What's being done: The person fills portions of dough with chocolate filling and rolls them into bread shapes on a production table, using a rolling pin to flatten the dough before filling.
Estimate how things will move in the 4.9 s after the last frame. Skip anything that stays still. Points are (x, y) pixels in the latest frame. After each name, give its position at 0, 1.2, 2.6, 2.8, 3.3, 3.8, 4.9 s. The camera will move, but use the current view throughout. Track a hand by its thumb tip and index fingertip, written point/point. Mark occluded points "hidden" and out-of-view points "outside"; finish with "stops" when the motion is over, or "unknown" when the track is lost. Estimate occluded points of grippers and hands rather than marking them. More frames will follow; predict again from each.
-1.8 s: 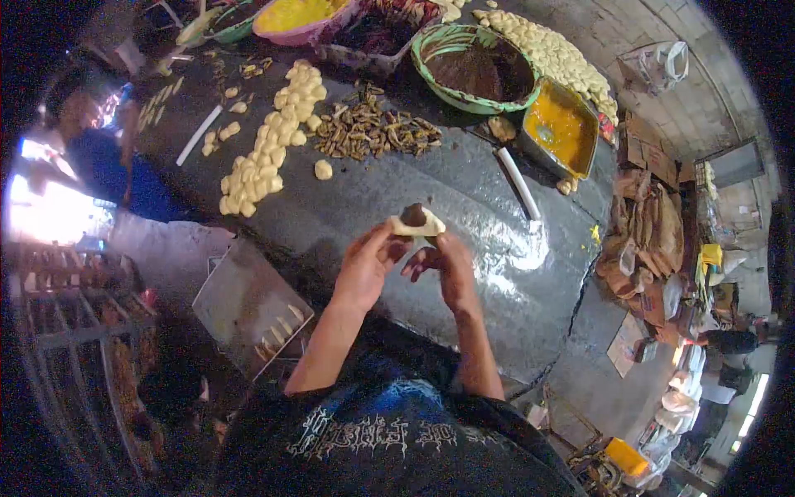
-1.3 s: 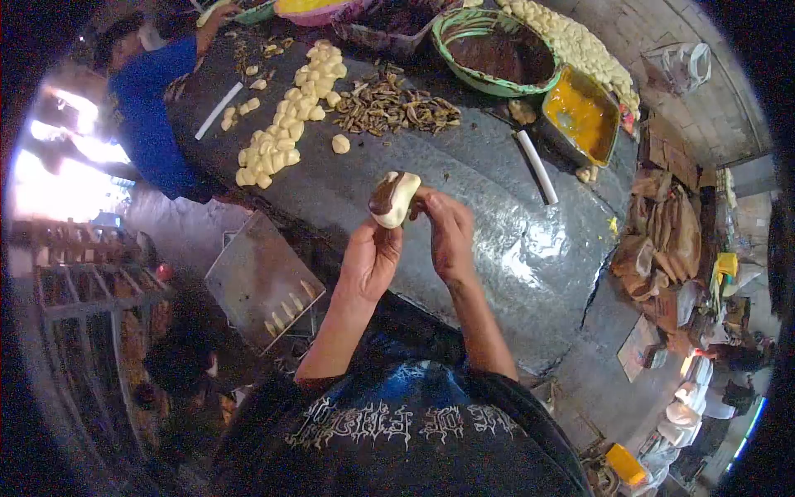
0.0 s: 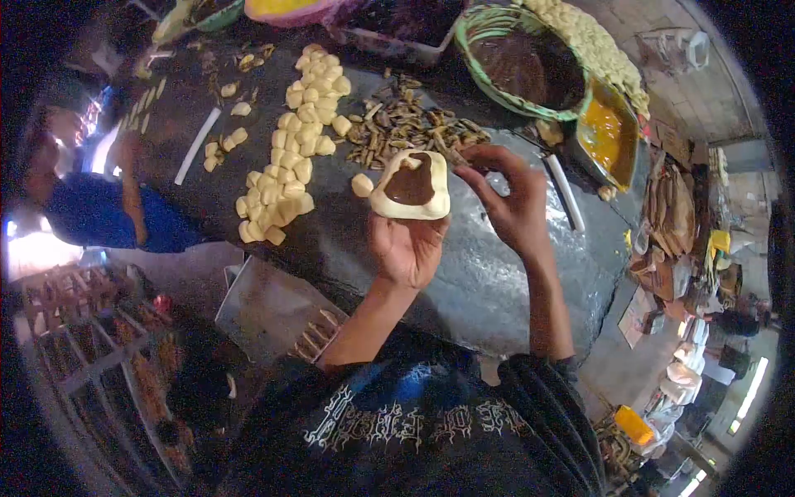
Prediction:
chocolate-filled dough portion: (411, 185) (388, 407) (323, 159) (416, 202) (593, 401) (604, 434) (524, 311)
brown banana slice: hidden hidden (413, 105) (469, 211) (592, 402) (606, 436) hidden
left hand: (357, 199)/(393, 162) (344, 437)/(356, 391) (274, 194)/(302, 137) (379, 228)/(391, 167) (554, 434)/(591, 379) (563, 434)/(599, 368) (526, 318)/(526, 302)
right hand: (461, 172)/(468, 157) (493, 247)/(495, 227) (415, 116)/(416, 101) (500, 234)/(504, 202) (609, 471)/(617, 482) (593, 476)/(601, 487) (538, 322)/(546, 312)

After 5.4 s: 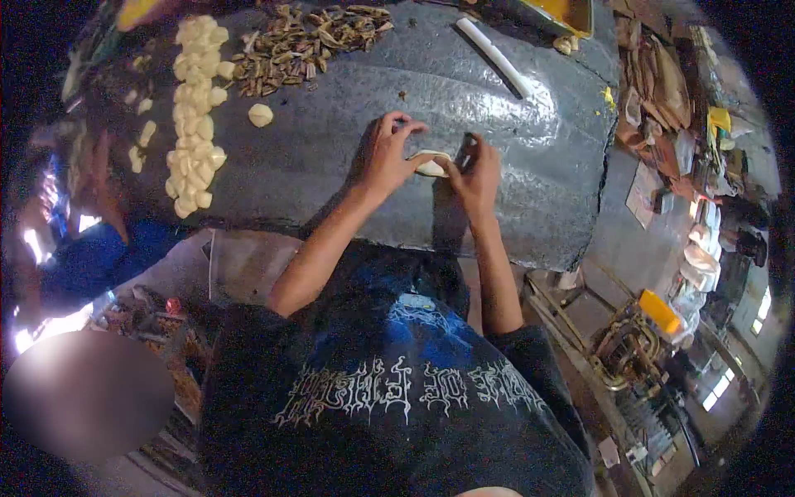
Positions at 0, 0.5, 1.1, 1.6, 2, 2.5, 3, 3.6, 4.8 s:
white rolling pin: (494, 56) (490, 50) (427, 152) (431, 139) (435, 101) (433, 25) stops
chocolate-filled dough portion: (431, 164) (431, 159) (429, 157) (429, 157) (429, 157) (436, 143) (432, 120) (437, 104) hidden
left hand: (429, 146)/(421, 136) (422, 148)/(420, 141) (411, 157)/(404, 127) (407, 111)/(399, 81) (412, 61)/(400, 33) (420, 156)/(421, 136) (430, 124)/(420, 88) (382, 143)/(365, 113) (197, 180)/(193, 173)
right hand: (443, 156)/(470, 139) (494, 71)/(508, 56) (455, 174)/(441, 148) (441, 116)/(453, 86) (465, 70)/(489, 44) (454, 159)/(458, 139) (434, 117)/(466, 89) (446, 113)/(454, 107) (224, 136)/(204, 130)

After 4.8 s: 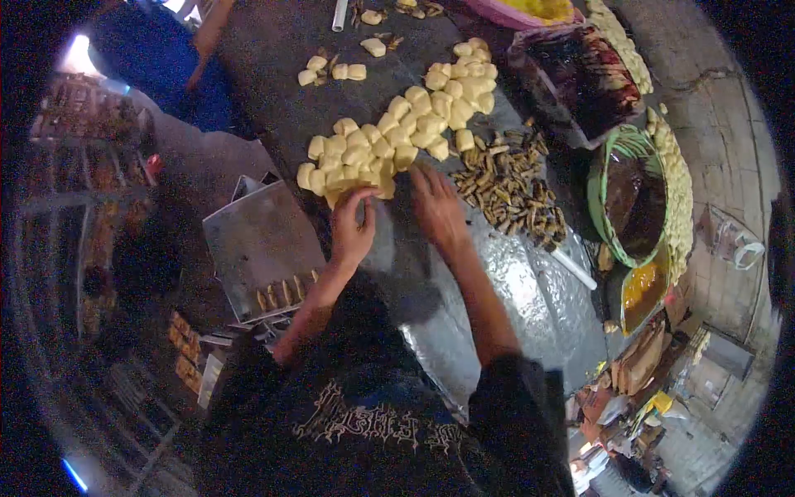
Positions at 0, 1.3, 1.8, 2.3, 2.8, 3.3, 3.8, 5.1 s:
chocolate-filled dough portion: hidden (497, 434) (644, 289) (617, 160) (626, 217) (576, 376) (523, 357) (542, 296)
left hand: (370, 200)/(374, 192) (509, 472)/(513, 457) (551, 288)/(567, 256) (520, 207)/(524, 204) (513, 239)/(517, 235) (560, 369)/(561, 368) (492, 348)/(516, 343) (512, 290)/(542, 271)
right hand: (419, 194)/(417, 171) (506, 408)/(509, 411) (649, 297)/(632, 289) (611, 163)/(612, 160) (649, 213)/(625, 202) (595, 406)/(576, 376) (508, 394)/(515, 372) (604, 313)/(618, 297)

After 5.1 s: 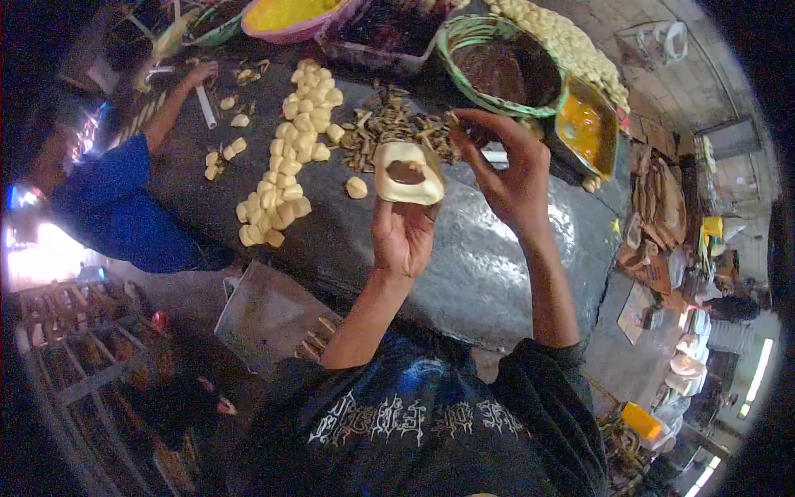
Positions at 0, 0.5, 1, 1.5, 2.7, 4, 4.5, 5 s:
white rolling pin: (496, 157) (496, 157) (496, 157) (496, 157) (496, 157) (456, 254) (468, 243) (482, 229)
chocolate-filled dough portion: (409, 174) (362, 275) (389, 134) (488, 152) (456, 257) (462, 259) stops
brown banana slice: hidden (431, 139) (386, 122) (502, 154) hidden hidden hidden hidden
left hand: (372, 187)/(392, 158) (340, 296)/(346, 261) (384, 152)/(393, 120) (444, 161)/(475, 128) (457, 257)/(457, 248) (450, 256)/(446, 233) (456, 211)/(451, 182) (464, 244)/(468, 222)
right hand: (458, 136)/(463, 116) (427, 148)/(434, 136) (428, 151)/(409, 115) (513, 208)/(526, 191) (467, 263)/(473, 261) (477, 275)/(472, 255) (485, 228)/(503, 206) (492, 247)/(502, 232)

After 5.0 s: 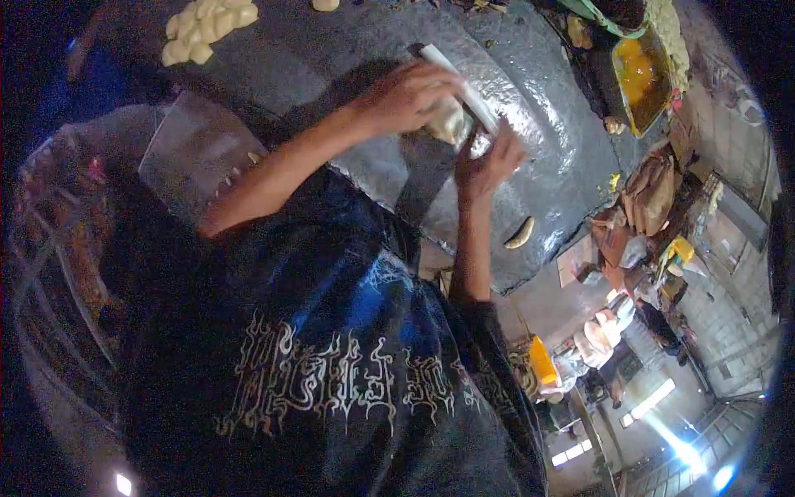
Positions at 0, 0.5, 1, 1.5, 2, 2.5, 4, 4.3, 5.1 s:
white rolling pin: (473, 101) (518, 46) stops
chocolate-filled dough portion: (448, 122) (445, 97) (462, 90) (459, 93) (579, 277) (531, 252) stops
left hand: (447, 106)/(463, 82) (426, 104)/(442, 91) (462, 90)/(473, 58) (407, 84)/(411, 48) (310, 107)/(284, 77) (250, 50)/(241, 32) (393, 130)/(376, 106) (271, 62)/(253, 45) (170, 10)/(184, 10)
right hand: (480, 126)/(504, 113) (454, 119)/(465, 102) (458, 96)/(490, 81) (461, 113)/(467, 104) (571, 279)/(577, 278) (515, 182)/(528, 175) (495, 201)/(501, 186) (440, 153)/(441, 140) (329, 25)/(323, 33)

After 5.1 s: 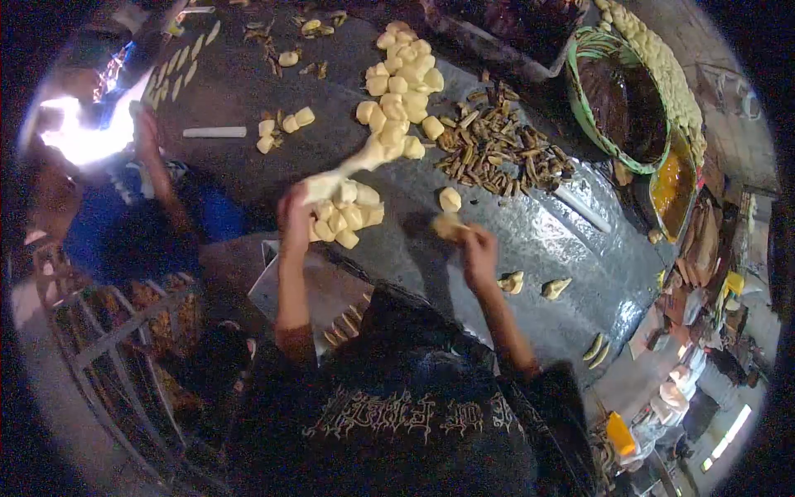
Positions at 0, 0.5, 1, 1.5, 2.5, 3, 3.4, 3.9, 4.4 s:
plain dough piece: (448, 227) (619, 279) (602, 275) stops
plain dough piece: (323, 185) (558, 225) (560, 249) stops
plain dough piece: hidden hidden hidden (341, 173) (589, 221) (579, 242) stops
plain dough piece: hidden hidden hidden hidden (651, 324) (623, 292) stops
plain dough piece: hidden hidden hidden hidden hidden hidden hidden (357, 213) (553, 290)
plain dough piece: hidden hidden hidden hidden hidden hidden hidden (343, 179) (300, 125)
left hand: (308, 187)/(319, 186) (548, 237)/(553, 212) (488, 268)/(483, 261) (361, 187)/(342, 174) (604, 246)/(613, 253) (563, 284)/(564, 269) (371, 254)/(365, 242) (356, 177)/(350, 165) (286, 95)/(296, 80)
right hand: (461, 230)/(457, 235) (625, 297)/(618, 287) (585, 362)/(587, 355) (483, 255)/(485, 237) (653, 347)/(655, 326) (592, 342)/(598, 333) (534, 297)/(535, 280) (359, 199)/(366, 195) (570, 303)/(560, 279)

